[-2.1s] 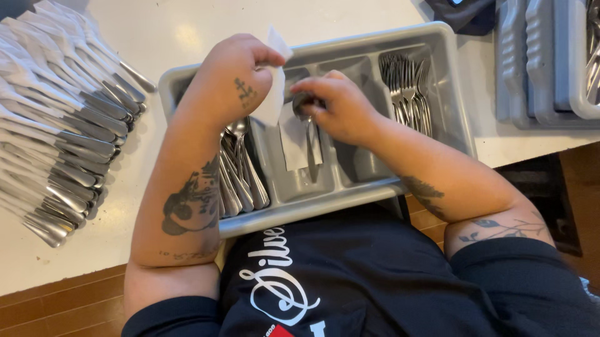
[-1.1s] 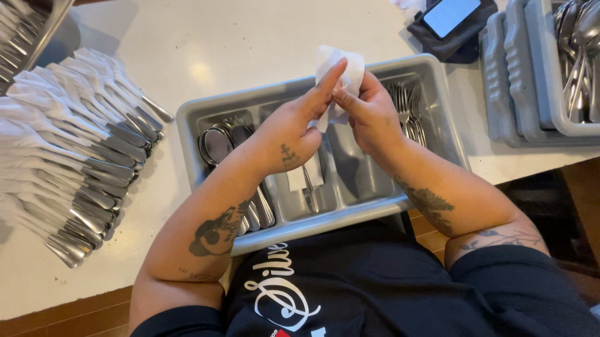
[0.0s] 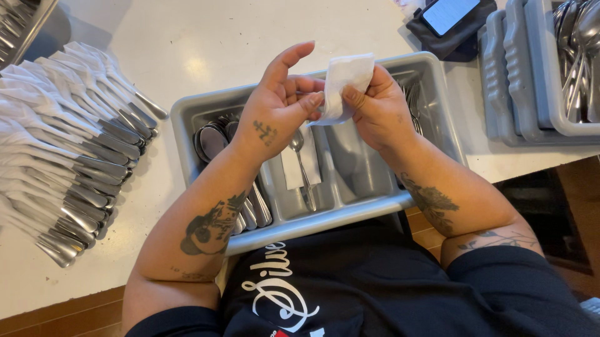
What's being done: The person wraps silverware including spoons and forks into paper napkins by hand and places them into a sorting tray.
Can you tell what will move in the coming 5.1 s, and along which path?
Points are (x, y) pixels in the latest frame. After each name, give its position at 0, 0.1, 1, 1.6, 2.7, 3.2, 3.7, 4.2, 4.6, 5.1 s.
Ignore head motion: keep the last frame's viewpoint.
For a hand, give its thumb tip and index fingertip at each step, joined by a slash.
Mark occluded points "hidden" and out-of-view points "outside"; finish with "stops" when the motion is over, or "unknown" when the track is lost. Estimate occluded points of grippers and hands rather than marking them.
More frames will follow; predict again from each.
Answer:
white paper napkins: (345, 86) (344, 86) (336, 83) (331, 81) (324, 91) (322, 89) (324, 83) (220, 38) (250, 43) (315, 88)
left hand: (317, 98)/(309, 46) (318, 99)/(311, 45) (309, 95)/(297, 49) (294, 81)/(299, 51) (303, 115)/(322, 68) (313, 105)/(325, 67) (316, 100)/(313, 48) (227, 69)/(211, 15) (254, 57)/(255, 37) (293, 79)/(309, 68)
right hand: (349, 88)/(346, 68) (348, 88)/(346, 69) (349, 85)/(348, 68) (353, 79)/(349, 69) (340, 100)/(330, 76) (340, 99)/(331, 74) (345, 95)/(345, 83) (376, 69)/(371, 65) (355, 89)/(341, 79) (353, 88)/(338, 77)

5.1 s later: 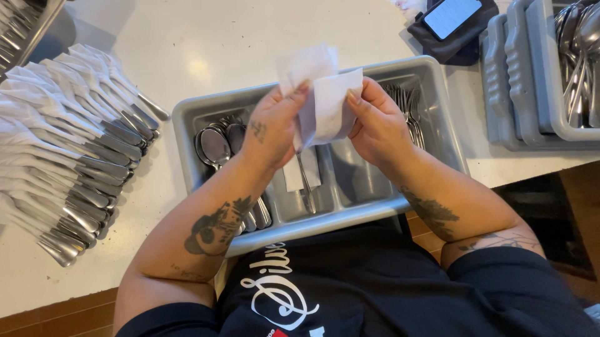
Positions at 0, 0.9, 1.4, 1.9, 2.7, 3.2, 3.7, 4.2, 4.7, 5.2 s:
white paper napkins: (319, 94) (322, 94) (322, 84) (203, 35) (226, 35) (243, 49) (270, 49) (273, 57) (283, 88) (298, 102)
large metal spoon and fork pair: hidden hidden hidden hidden hidden (421, 100) (431, 97) (337, 101) (331, 119) (330, 127)
left hand: (297, 85)/(313, 74) (312, 114)/(322, 66) (326, 108)/(314, 55) (227, 42)/(212, 16) (248, 48)/(237, 18) (259, 63)/(250, 26) (279, 77)/(248, 19) (281, 83)/(281, 53) (262, 74)/(293, 74) (296, 81)/(306, 69)
right hand: (355, 94)/(341, 83) (339, 108)/(336, 87) (336, 116)/(339, 103) (293, 154)/(293, 143) (250, 124)/(251, 104) (406, 127)/(422, 98) (414, 121)/(422, 121) (352, 126)/(343, 80) (344, 133)/(327, 111) (334, 135)/(321, 113)

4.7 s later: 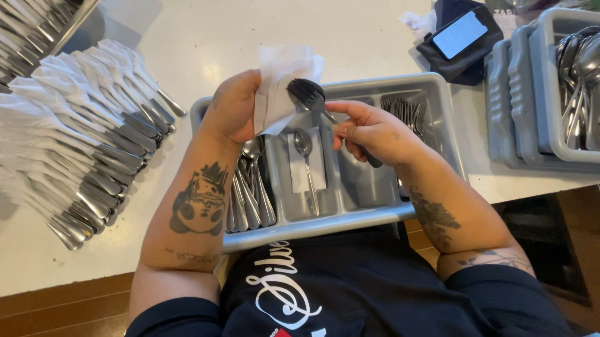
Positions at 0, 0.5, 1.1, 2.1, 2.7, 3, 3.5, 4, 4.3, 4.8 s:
white paper napkins: (284, 82) (298, 96) (336, 127) (346, 145) (333, 159) (305, 158) (307, 164) (292, 175) (314, 172) (305, 172)
large metal spoon and fork pair: (328, 114) (327, 122) (331, 170) (331, 179) (315, 183) (308, 184) (314, 190) (318, 187) (318, 187) (312, 186)
left hand: (265, 67)/(294, 70) (297, 76)/(306, 66) (339, 133)/(332, 76) (341, 158)/(340, 90) (317, 161)/(305, 91) (304, 161)/(297, 91) (308, 170)/(307, 97) (309, 166)/(325, 147) (319, 178)/(326, 160) (307, 174)/(310, 172)
right hand: (340, 128)/(326, 107) (330, 129)/(319, 109) (349, 135)/(356, 103) (366, 143)/(364, 124) (347, 171)/(333, 141) (327, 175)/(309, 155) (319, 166)/(323, 146) (328, 162)/(331, 155) (324, 166)/(333, 155) (318, 169)/(315, 163)

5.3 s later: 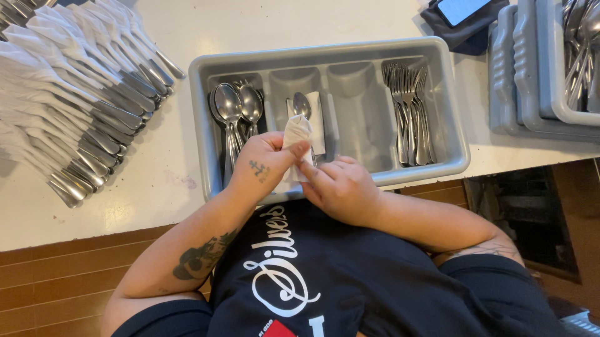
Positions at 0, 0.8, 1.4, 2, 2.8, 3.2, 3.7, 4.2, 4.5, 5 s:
white paper napkins: (296, 145) outside (309, 10) (310, 12) (315, 21) (305, 9) outside (309, 6) (299, 5) (292, 1)
large metal spoon and fork pair: (306, 164) (342, 6) (338, 40) (338, 41) (343, 46) (334, 33) (321, 32) (332, 36) (330, 42) (330, 47)
left hand: (305, 144)/(307, 152) outside (312, 7)/outside (312, 12)/outside (319, 21)/outside (309, 5)/outside outside (308, 11)/outside (320, 23)/(329, 10) (316, 27)/(327, 24)
right hand: (304, 185)/(299, 161) (336, 72)/(330, 26) (325, 86)/(321, 41) (325, 91)/(312, 64) (331, 93)/(315, 86) (344, 67)/(334, 79) (340, 67)/(336, 88) (357, 54)/(351, 75) (347, 72)/(347, 81) (348, 86)/(344, 101)

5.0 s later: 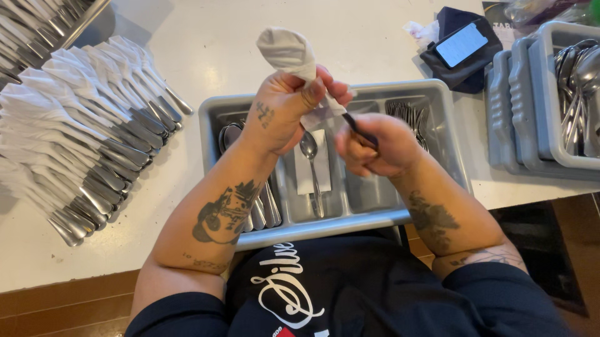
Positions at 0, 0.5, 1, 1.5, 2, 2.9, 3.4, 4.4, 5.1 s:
white paper napkins: (294, 62) (293, 63) (295, 60) (301, 58) (294, 63) (271, 92) (279, 97) (313, 60) (310, 58)
large metal spoon and fork pair: (328, 97) (325, 96) (325, 96) (332, 95) (328, 98) (311, 122) (315, 134) (335, 99) (333, 95)
left hand: (316, 83)/(325, 79) (317, 80)/(327, 81) (318, 83)/(326, 85) (327, 87)/(335, 91) (327, 94)/(333, 99) (327, 123)/(328, 124) (343, 122)/(366, 118) (341, 95)/(343, 99) (340, 97)/(344, 99)
right hand: (346, 129)/(343, 142) (341, 127)/(348, 136) (348, 124)/(351, 140) (353, 124)/(346, 136) (354, 127)/(351, 135) (331, 142)/(332, 155) (346, 142)/(332, 161) (347, 116)/(345, 118) (347, 118)/(344, 115)

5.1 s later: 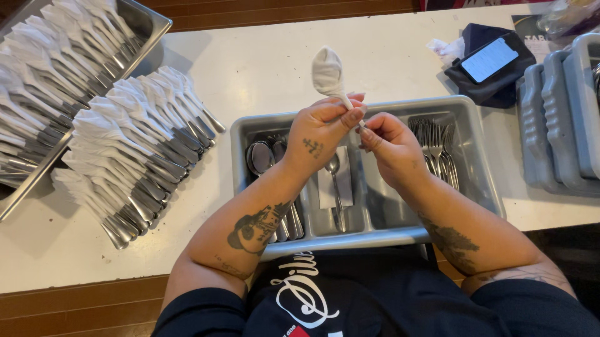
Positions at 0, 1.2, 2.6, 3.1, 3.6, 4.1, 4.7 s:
white paper napkins: (331, 77) (331, 80) (329, 86) (331, 77) (337, 89) (328, 86) (323, 84)
left hand: (360, 113)/(363, 115) (357, 111)/(364, 111) (353, 112)/(361, 111) (352, 111)/(358, 111) (356, 116)/(361, 112) (350, 110)/(359, 109) (340, 106)/(349, 103)
right hand: (367, 132)/(363, 130) (370, 134)/(361, 128) (373, 128)/(360, 129) (360, 135)/(354, 128) (357, 143)/(362, 135) (365, 133)/(355, 132) (361, 135)/(355, 139)

